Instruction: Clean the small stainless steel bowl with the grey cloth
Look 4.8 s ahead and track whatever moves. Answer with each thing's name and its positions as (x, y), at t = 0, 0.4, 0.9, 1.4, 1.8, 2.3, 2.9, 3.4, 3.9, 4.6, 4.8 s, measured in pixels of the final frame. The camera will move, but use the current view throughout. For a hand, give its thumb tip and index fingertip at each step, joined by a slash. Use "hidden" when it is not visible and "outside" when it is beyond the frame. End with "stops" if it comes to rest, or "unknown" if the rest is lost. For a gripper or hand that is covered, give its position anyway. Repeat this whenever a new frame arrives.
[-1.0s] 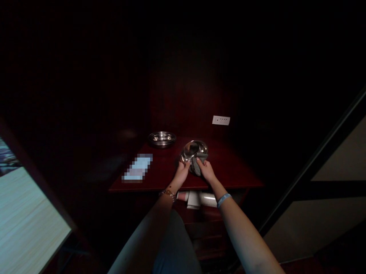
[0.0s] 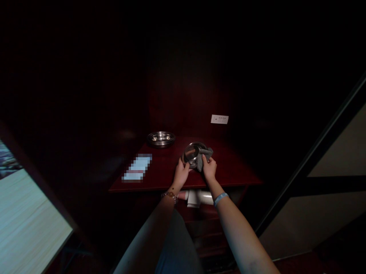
grey cloth: (203, 158) (204, 157) (201, 158) (199, 159) (203, 158) (204, 154) (193, 158) (193, 158) (192, 164) (195, 159) (194, 158)
left hand: (190, 162)/(188, 156) (196, 163)/(190, 153) (188, 158)/(182, 149) (191, 160)/(188, 152) (187, 160)/(188, 158) (184, 160)/(187, 161) (187, 159)/(190, 161) (184, 159)/(188, 161) (184, 158)/(187, 159) (184, 159)/(187, 160) (185, 159)/(188, 162)
right hand: (203, 155)/(202, 159) (203, 155)/(201, 161) (200, 156)/(198, 161) (199, 157)/(197, 160) (203, 155)/(202, 158) (207, 161)/(208, 149) (192, 163)/(192, 154) (188, 166)/(185, 163) (192, 163)/(192, 165) (194, 164)/(194, 157) (194, 162)/(194, 154)

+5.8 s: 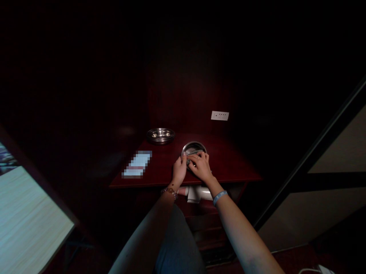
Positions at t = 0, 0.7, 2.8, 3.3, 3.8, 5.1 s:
right hand: (190, 162)/(186, 159) (195, 159)/(194, 157) (192, 161)/(191, 155) (187, 165)/(183, 159) (195, 165)/(191, 159) (195, 163)/(189, 156)

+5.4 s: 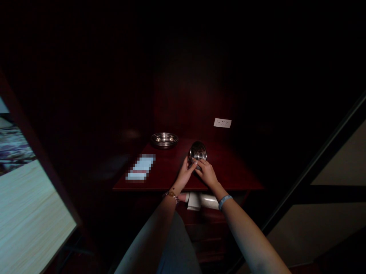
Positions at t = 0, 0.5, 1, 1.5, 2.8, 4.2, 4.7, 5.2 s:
left hand: (197, 163)/(193, 154) (187, 158)/(189, 159) (197, 163)/(190, 153) (191, 158)/(188, 153) (198, 165)/(194, 158) (189, 159)/(191, 157) (197, 165)/(191, 155) (193, 160)/(193, 157)

